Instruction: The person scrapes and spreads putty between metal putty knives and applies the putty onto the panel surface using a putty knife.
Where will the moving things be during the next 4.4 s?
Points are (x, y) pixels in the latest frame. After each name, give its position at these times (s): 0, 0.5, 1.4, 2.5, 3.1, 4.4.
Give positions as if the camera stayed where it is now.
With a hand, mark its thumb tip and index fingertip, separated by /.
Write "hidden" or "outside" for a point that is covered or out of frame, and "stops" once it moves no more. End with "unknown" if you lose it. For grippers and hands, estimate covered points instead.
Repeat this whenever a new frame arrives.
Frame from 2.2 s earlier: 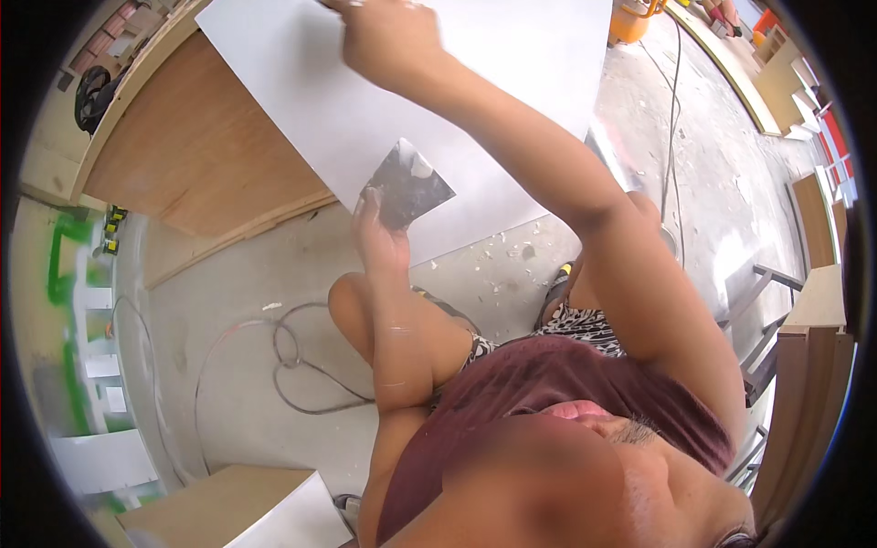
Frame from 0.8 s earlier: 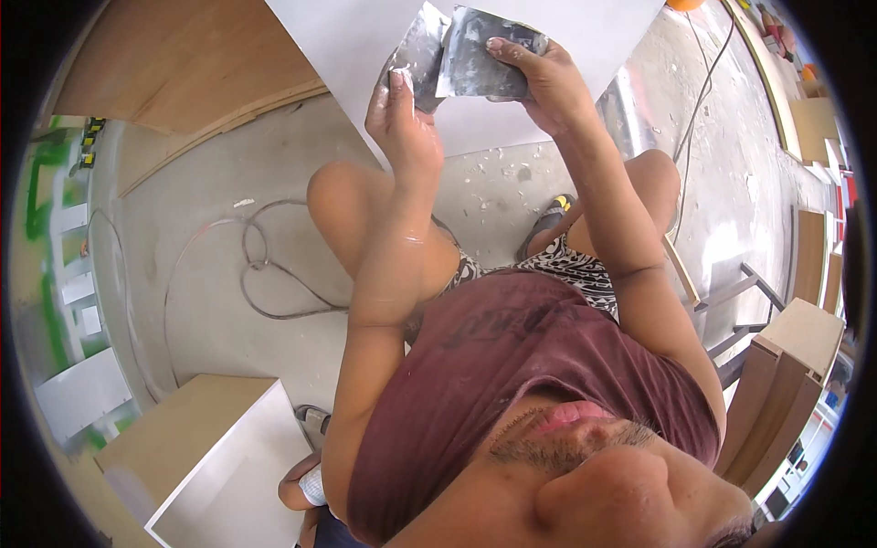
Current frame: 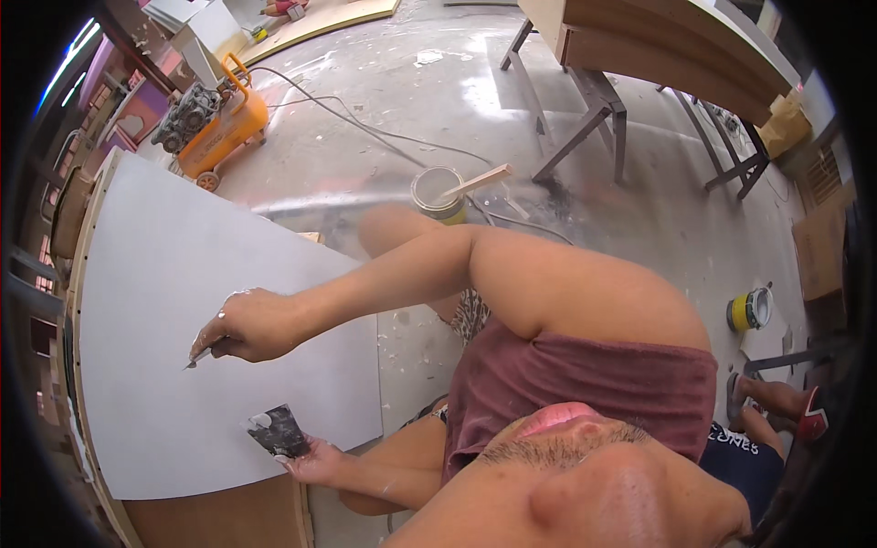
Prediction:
wide metal putty knife: (278, 432) (282, 426) (288, 418) (287, 426) (286, 426) (296, 417)
wide metal putty knife: (201, 355) (216, 343) hidden hidden (168, 387) (321, 387)
left hand: (273, 457)/(271, 438) (274, 448)/(268, 431) (278, 449)/(270, 432) (276, 455)/(268, 435) (278, 457)/(270, 438) (294, 441)/(289, 435)
right hand: (221, 352)/(200, 354) (241, 343)/(219, 351) (89, 306)/(79, 321) unknown

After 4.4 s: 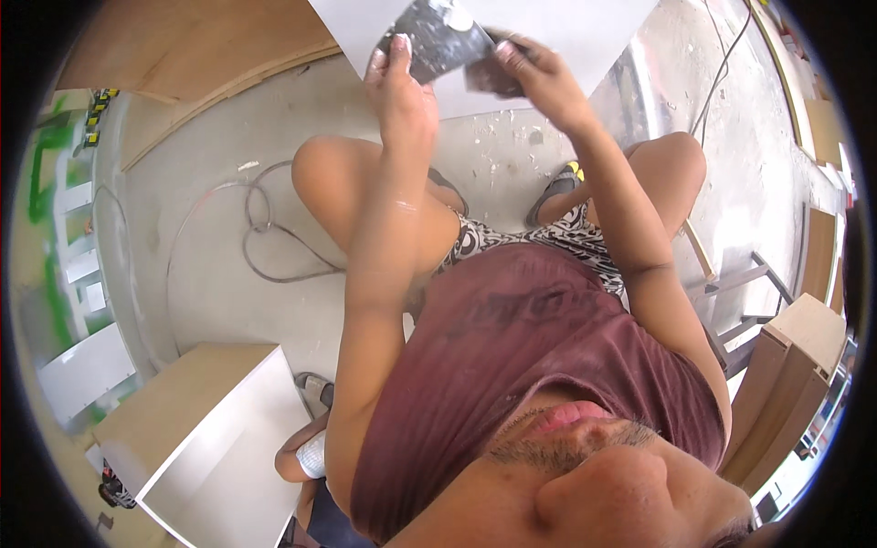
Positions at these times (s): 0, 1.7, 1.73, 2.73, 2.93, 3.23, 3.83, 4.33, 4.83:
wide metal putty knife: (438, 37) (271, 39) (272, 37) (264, 83) (265, 93) (265, 94) (259, 97) (260, 99) (282, 100)
wide metal putty knife: (496, 68) (469, 126) (466, 131) (434, 132) (430, 124) (432, 92) (390, 67) (455, 146) (449, 136)
left hand: (400, 39)/(404, 31) (256, 50)/(252, 41) (253, 50)/(250, 39) (232, 97)/(234, 82) (228, 102)/(231, 86) (224, 108)/(234, 95) (224, 111)/(231, 98) (230, 109)/(230, 95) (267, 104)/(264, 94)
right hand: (503, 41)/(490, 35) (477, 118)/(472, 114) (472, 123)/(468, 120) (438, 126)/(444, 123) (437, 113)/(442, 111) (430, 81)/(434, 79) (392, 65)/(400, 46) (459, 144)/(466, 141) (454, 128)/(452, 125)

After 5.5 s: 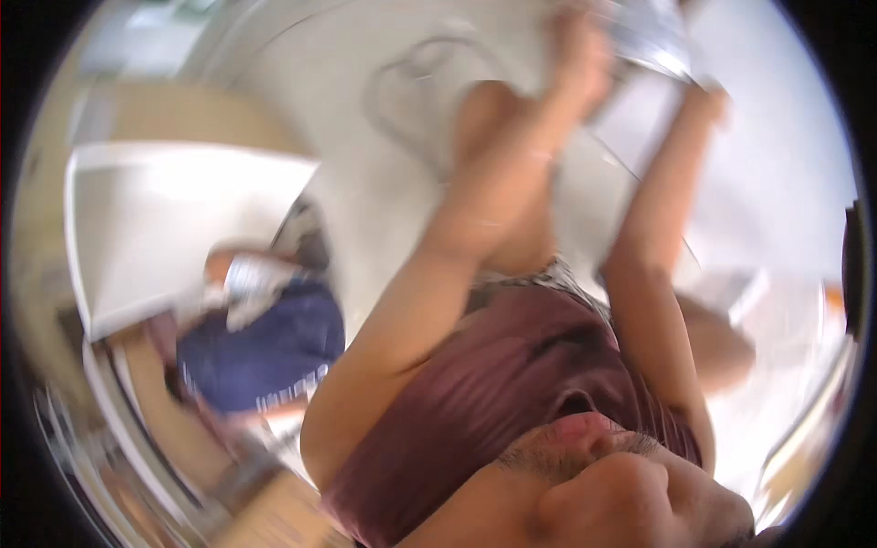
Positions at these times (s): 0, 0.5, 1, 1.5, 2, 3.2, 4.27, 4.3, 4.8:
wide metal putty knife: (644, 33) (563, 7) (531, 8) (581, 11) (615, 31) (685, 88) (624, 64) (624, 64) (587, 39)
wide metal putty knife: hidden hidden hidden hidden (709, 81) (703, 148) hidden hidden hidden
left hand: (596, 7)/(605, 12) outside outside outside (573, 3)/(580, 3) (653, 56)/(662, 57) (595, 31)/(604, 32) (591, 29)/(602, 30) (542, 2)/(555, 2)

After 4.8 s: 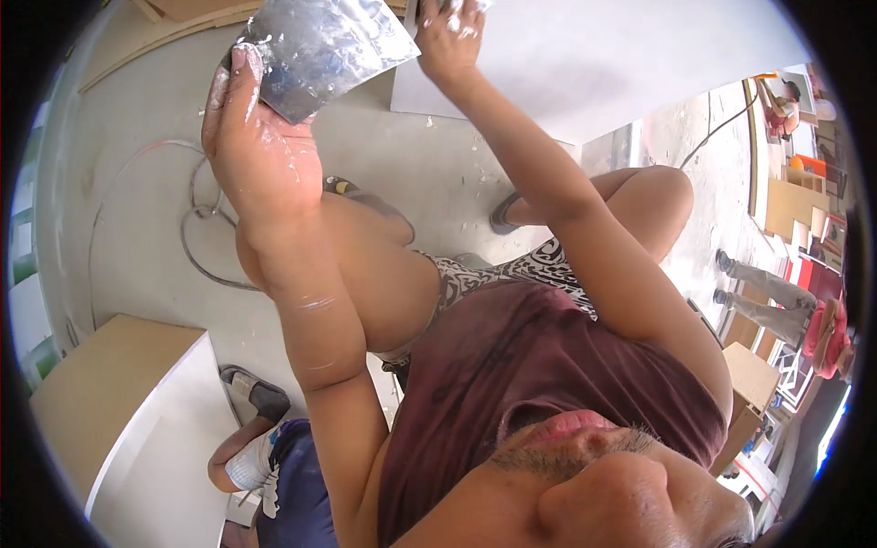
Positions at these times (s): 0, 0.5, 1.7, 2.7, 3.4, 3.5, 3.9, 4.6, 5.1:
wide metal putty knife: (323, 48) (322, 44) (331, 30) (333, 29) (375, 9) (414, 18) (394, 44) (377, 36) (361, 36)
wide metal putty knife: hidden hidden (583, 5) hidden (525, 17) (504, 31) hidden hidden hidden
left hand: (241, 53)/(260, 36) (232, 54)/(254, 36) (243, 44)/(268, 24) (263, 40)/(278, 29) (338, 17)/(351, 2) (365, 19)/outside (360, 35)/(369, 21) (313, 31)/(331, 15) (286, 36)/(306, 24)
right hand: (436, 14)/outside outside (554, 18)/outside outside (527, 14)/outside (517, 14)/outside outside outside outside

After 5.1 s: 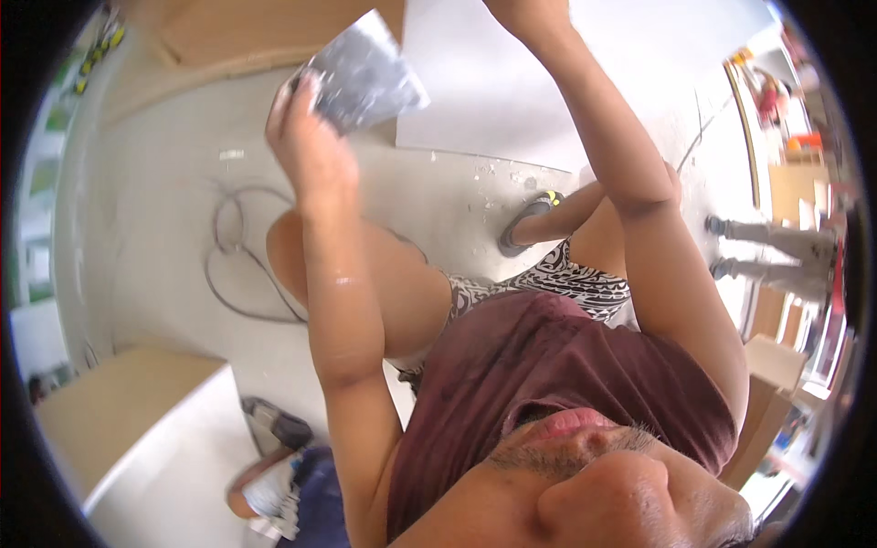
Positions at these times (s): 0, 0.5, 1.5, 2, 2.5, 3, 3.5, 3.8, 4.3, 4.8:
wide metal putty knife: (362, 75) (352, 30) hidden hidden hidden hidden (187, 234) (180, 211) (177, 210) (199, 155)
wide metal putty knife: hidden (707, 116) hidden hidden hidden hidden (606, 274) (626, 251) (609, 282) (580, 312)
yellow putty can with wooden stick: hidden (631, 233) (631, 233) (631, 233) (631, 233) (631, 233) (631, 233) (635, 234) (618, 247) (605, 276)
left hand: (302, 77)/(317, 67) outside (342, 290)/(357, 289) (333, 262)/(347, 263) (320, 209)/(334, 216) (259, 209)/(279, 213) (196, 210)/(223, 206) (189, 184)/(217, 179) (182, 181)/(209, 171) (197, 141)/(214, 133)
right hand: outside (728, 107)/(716, 101) (562, 291)/(562, 282) (564, 287)/(566, 285) (543, 295)/(547, 297) (506, 302)/(511, 306) (634, 254)/(620, 250) (640, 246)/(633, 239) (620, 270)/(611, 266) (596, 298)/(586, 301)

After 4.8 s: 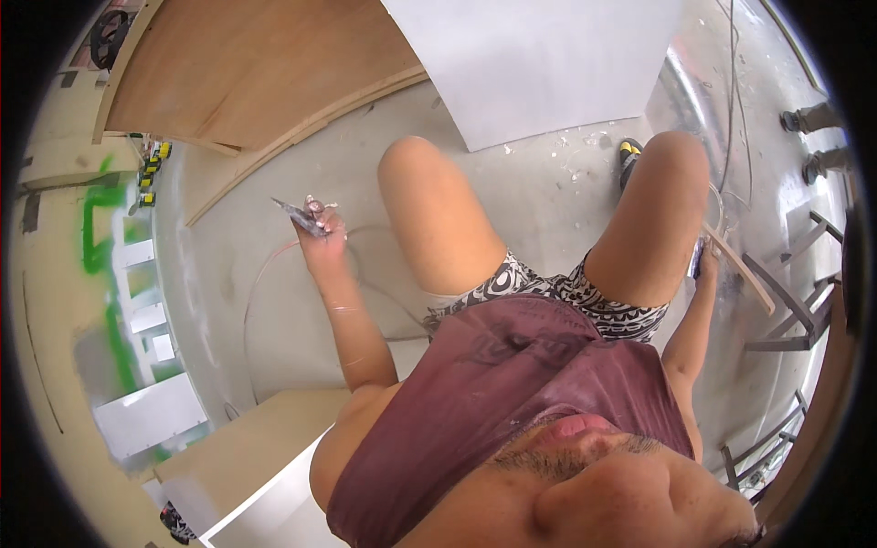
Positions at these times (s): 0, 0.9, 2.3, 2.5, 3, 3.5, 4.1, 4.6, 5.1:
wide metal putty knife: (300, 218) (500, 135) (416, 110) (412, 113) (417, 118) (492, 102) (710, 204) (724, 201) (725, 185)
wide metal putty knife: (696, 258) (556, 122) (691, 216) (679, 216) (676, 225) (695, 219) (756, 229) (743, 236) (754, 230)
left hand: (293, 208)/(307, 197) (476, 133)/(475, 122) (401, 109)/(404, 106) (396, 112)/(401, 109) (401, 116)/(405, 112) (474, 93)/(475, 89) (703, 183)/(706, 184) (720, 181)/(723, 175) (723, 174)/(725, 164)
right hand: (707, 238)/(699, 244) (565, 133)/(568, 103) (696, 232)/(692, 223) (683, 225)/(680, 222) (668, 224)/(666, 226) (700, 224)/(704, 217) (754, 247)/(759, 237) (738, 242)/(747, 228) (746, 239)/(753, 231)

